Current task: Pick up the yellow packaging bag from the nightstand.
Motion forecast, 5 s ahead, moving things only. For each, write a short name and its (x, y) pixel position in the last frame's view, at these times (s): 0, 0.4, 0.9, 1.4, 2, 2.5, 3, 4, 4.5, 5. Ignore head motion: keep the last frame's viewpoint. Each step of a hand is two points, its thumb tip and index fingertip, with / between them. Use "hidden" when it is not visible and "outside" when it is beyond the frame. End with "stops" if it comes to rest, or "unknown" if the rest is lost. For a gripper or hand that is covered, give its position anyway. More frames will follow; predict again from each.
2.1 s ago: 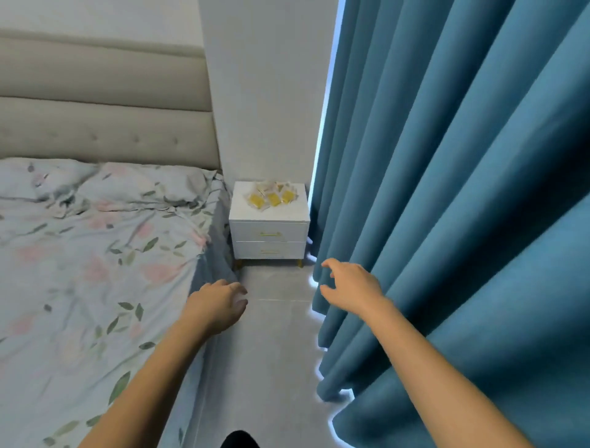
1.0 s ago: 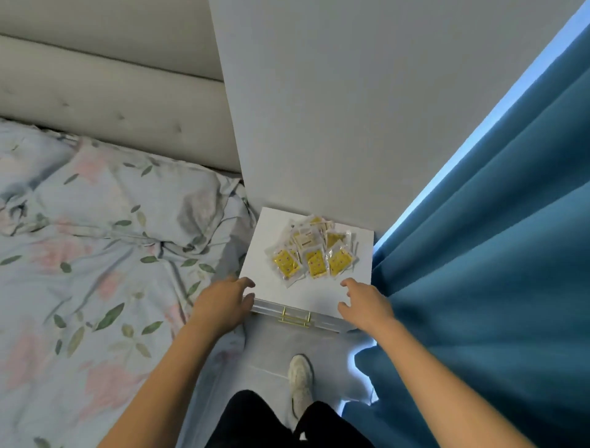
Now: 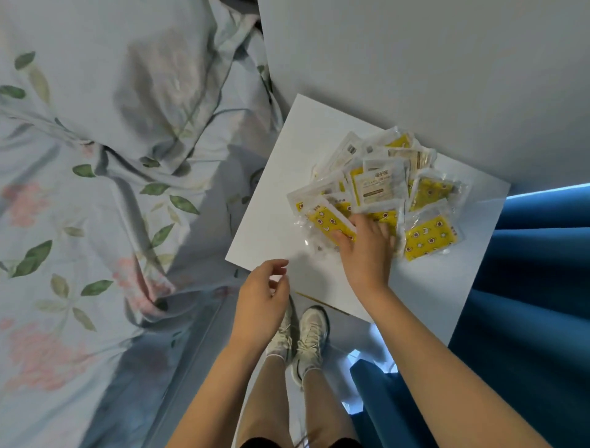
yellow patterned packet: (330, 223) (288, 242) (268, 258) (268, 271) (260, 280) (255, 280) (257, 291) hidden hidden hidden
yellow patterned packet: hidden (334, 219) (333, 224) (254, 252) (248, 259) (242, 260) (240, 267) hidden hidden hidden
pair of yellow patterned packets: hidden (310, 184) (310, 184) (310, 184) (315, 217) (304, 218) (355, 295) hidden hidden hidden
left hand: (284, 274)/(287, 258) (287, 235)/(264, 214) (268, 255)/(279, 246) (260, 250)/(267, 246) (249, 254)/(258, 250) (245, 253)/(251, 251) (252, 288)/(252, 264) unknown
right hand: (334, 232)/(347, 225) (326, 227)/(330, 228) (326, 230)/(348, 226) (312, 224)/(323, 212) (315, 228)/(338, 218) (314, 228)/(329, 219) (359, 251)/(381, 209) unknown

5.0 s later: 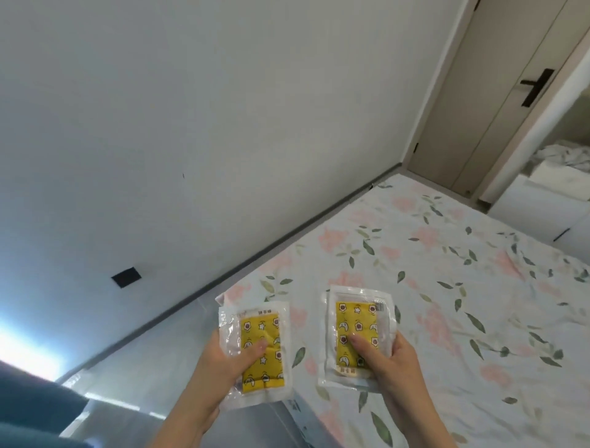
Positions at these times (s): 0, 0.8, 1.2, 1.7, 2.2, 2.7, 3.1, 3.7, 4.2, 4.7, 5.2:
yellow patterned packet: (260, 351) (161, 188) (201, 149) (274, 119) (333, 94) (367, 86) (383, 80) (416, 74) (450, 68) (498, 67) (561, 71)
pair of yellow patterned packets: (358, 338) (218, 172) (240, 137) (307, 114) (356, 93) (394, 80) (410, 74) (438, 68) (470, 64) (512, 66) (571, 77)
left hand: (267, 345)/(259, 328) (160, 174)/(160, 174) (200, 137)/(199, 133) (275, 110)/(274, 108) (335, 86)/(334, 84) (369, 80)/(368, 78) (386, 74)/(385, 72) (419, 70)/(418, 68) (454, 65)/(454, 65) (500, 69)/(503, 67) (564, 77)/(569, 76)
right hand: (350, 344)/(350, 328) (210, 168)/(218, 170) (233, 134)/(240, 135) (303, 111)/(309, 114) (353, 90)/(357, 94) (391, 77)/(395, 82) (408, 72)/(411, 76) (436, 66)/(438, 69) (469, 61)/(471, 64) (512, 63)/(516, 66) (570, 73)/(576, 79)

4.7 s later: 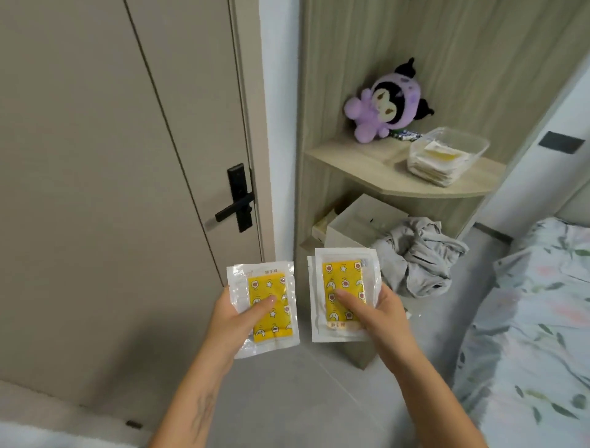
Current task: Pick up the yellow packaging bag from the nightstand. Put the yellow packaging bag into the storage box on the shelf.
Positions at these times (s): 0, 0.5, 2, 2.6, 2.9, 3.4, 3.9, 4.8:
yellow patterned packet: (267, 307) (381, 198) (448, 153) (449, 152) (449, 153) (449, 152) (441, 148) hidden
pair of yellow patterned packets: (344, 293) (433, 206) (461, 130) (454, 147) (456, 145) (459, 144) (459, 144) hidden
left hand: (272, 298)/(262, 283) (383, 199)/(376, 189) (455, 154)/(448, 153) (456, 151)/(444, 156) (456, 151)/(444, 156) (456, 150)/(447, 156) (575, 189)/(577, 187) outside
right hand: (337, 292)/(341, 280) (429, 201)/(431, 200) (459, 128)/(465, 111) (451, 144)/(452, 133) (455, 135)/(456, 124) (476, 126)/(479, 121) outside unknown

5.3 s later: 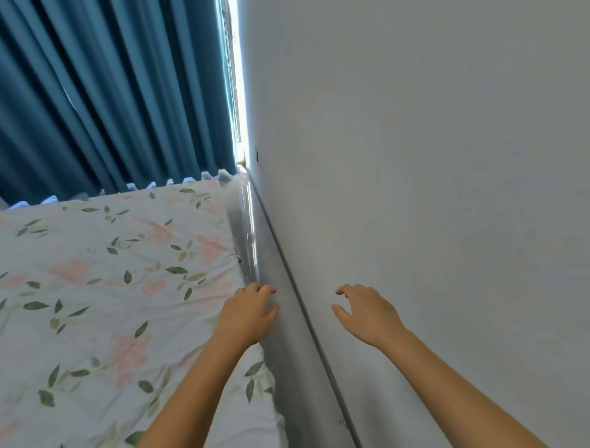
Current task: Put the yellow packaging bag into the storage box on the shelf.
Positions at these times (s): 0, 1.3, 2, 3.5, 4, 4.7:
left hand: (278, 299)/(274, 284) (227, 144)/(223, 146) (220, 108)/(219, 110) (130, 78)/(126, 81) (58, 85)/(51, 90) outside
right hand: (332, 300)/(336, 288) (257, 139)/(258, 140) (239, 106)/(242, 107) (140, 71)/(136, 72) (68, 76)/(61, 78) outside

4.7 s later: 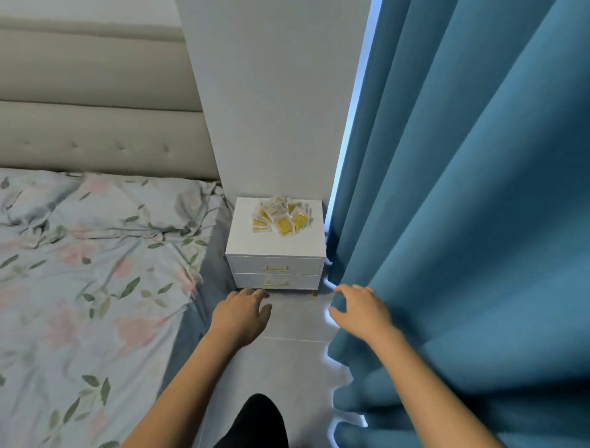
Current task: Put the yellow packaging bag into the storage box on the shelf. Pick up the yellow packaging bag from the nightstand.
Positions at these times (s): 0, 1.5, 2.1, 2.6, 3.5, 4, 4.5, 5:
yellow patterned packet: (285, 224) (283, 222) (282, 227) (271, 220) (263, 226) stops
yellow patterned packet: (301, 220) (301, 220) (301, 220) (300, 223) (267, 218) (264, 220) stops
pair of yellow patterned packets: hidden (291, 202) (291, 202) (291, 202) (291, 202) (297, 212) (304, 209) (290, 204)
left hand: (270, 302)/(267, 292) (264, 222)/(268, 222) (269, 225)/(269, 225) (268, 213)/(260, 208) (262, 210)/(264, 215) (259, 212)/(260, 216) (258, 212)/(260, 216) (256, 207)/(258, 212)
right hand: (332, 304)/(335, 287) (281, 222)/(287, 213) (279, 227)/(286, 220) (294, 217)/(308, 218) (284, 200)/(286, 202) (292, 209)/(302, 207) (302, 205)/(305, 203) (292, 196)/(287, 198)

